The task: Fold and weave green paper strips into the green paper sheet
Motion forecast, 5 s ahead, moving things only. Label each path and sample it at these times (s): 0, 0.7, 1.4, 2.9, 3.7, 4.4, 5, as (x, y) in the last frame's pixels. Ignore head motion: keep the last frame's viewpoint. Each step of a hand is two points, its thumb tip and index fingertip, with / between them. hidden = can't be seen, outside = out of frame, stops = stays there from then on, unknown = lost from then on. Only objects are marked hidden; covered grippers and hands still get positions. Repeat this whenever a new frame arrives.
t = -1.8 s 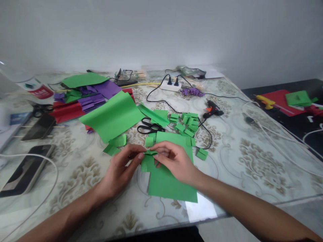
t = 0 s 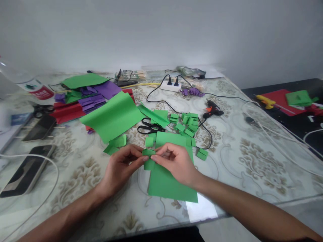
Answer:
right hand: (150, 158)/(156, 158) (151, 157)/(157, 157) (150, 157)/(151, 151) (151, 158)/(153, 154) (151, 157)/(151, 156) stops

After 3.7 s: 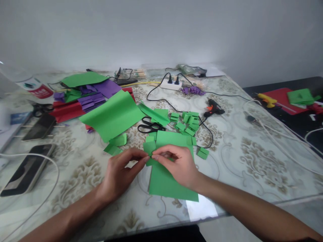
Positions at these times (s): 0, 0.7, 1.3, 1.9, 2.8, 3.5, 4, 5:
small folded green paper strip: (150, 151) (150, 152) (150, 152) (151, 155) stops
right hand: (152, 156)/(152, 156) (153, 156)/(152, 157) (152, 157)/(152, 158) (153, 157)/(160, 146) (152, 159)/(159, 149) (150, 159)/(155, 154) (151, 161)/(150, 152) (153, 159)/(151, 152)

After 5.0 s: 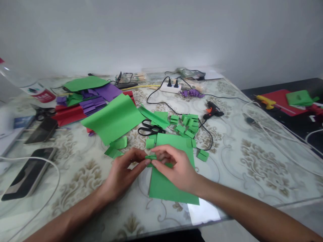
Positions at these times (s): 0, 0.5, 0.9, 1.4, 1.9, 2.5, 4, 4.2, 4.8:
right hand: (153, 162)/(151, 155) (151, 165)/(151, 156) (150, 163)/(151, 158) (151, 162)/(152, 154) (150, 161)/(152, 153) (154, 155)/(150, 152) (153, 157)/(151, 153) stops

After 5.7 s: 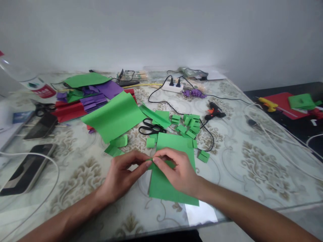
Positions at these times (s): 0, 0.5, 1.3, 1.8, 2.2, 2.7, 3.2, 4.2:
small folded green paper strip: (152, 163) (151, 163) (151, 162) (151, 164) (151, 165) (151, 163) (151, 164) (149, 171)
right hand: (154, 159)/(152, 161) (154, 160)/(152, 161) (153, 162)/(152, 160) (153, 161)/(152, 162) (152, 162)/(152, 163) (152, 160)/(152, 162) (153, 158)/(153, 161) (151, 167)/(152, 172)

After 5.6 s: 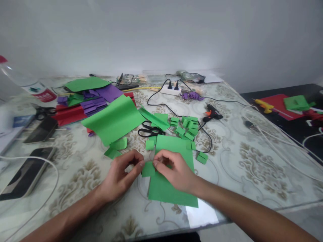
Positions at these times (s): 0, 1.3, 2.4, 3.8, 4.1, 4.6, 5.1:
small folded green paper strip: (148, 169) (150, 160) (156, 146) (167, 133) (165, 134) (167, 134) (167, 132)
black-handled scissors: (151, 130) (151, 130) (153, 131) hidden (136, 154) stops
left hand: (144, 161)/(141, 168) (144, 161)/(147, 159) (141, 131)/(148, 130) unknown
right hand: (152, 162)/(155, 167) (150, 165)/(150, 155) (157, 155)/(159, 141) (169, 137)/(173, 132) (169, 136)/(172, 131) (170, 138)/(175, 132) (172, 140)/(178, 133)

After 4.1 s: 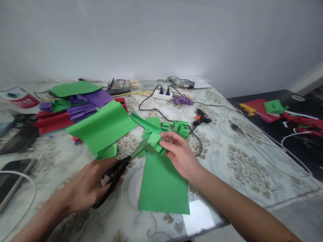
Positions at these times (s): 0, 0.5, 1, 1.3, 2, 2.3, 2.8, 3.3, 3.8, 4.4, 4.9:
small folded green paper strip: (154, 140) (157, 140) (156, 138) (150, 143) (155, 141) (155, 139) (151, 143) (151, 142) (149, 146) (151, 148) (151, 149)
black-handled scissors: (126, 162) (127, 165) (126, 165) (128, 168) (125, 168) (126, 167) (127, 170) (129, 169) (131, 168) (131, 173) hidden
left hand: (120, 176)/(118, 177) (121, 179)/(118, 178) (121, 177)/(117, 177) (123, 181)/(120, 181) (120, 183)/(118, 180) (121, 182)/(116, 184) (120, 184)/(119, 179) (124, 184)/(120, 184) (128, 181)/(122, 183) (125, 189)/(127, 186) unknown
right hand: (159, 142)/(162, 136) (159, 144)/(165, 138) (160, 147)/(167, 139) (153, 153)/(160, 143) (159, 146)/(164, 140) (161, 142)/(164, 137) (156, 147)/(161, 141) (158, 145)/(162, 140) (152, 152)/(162, 141) (150, 154)/(155, 140) (151, 155)/(152, 149)

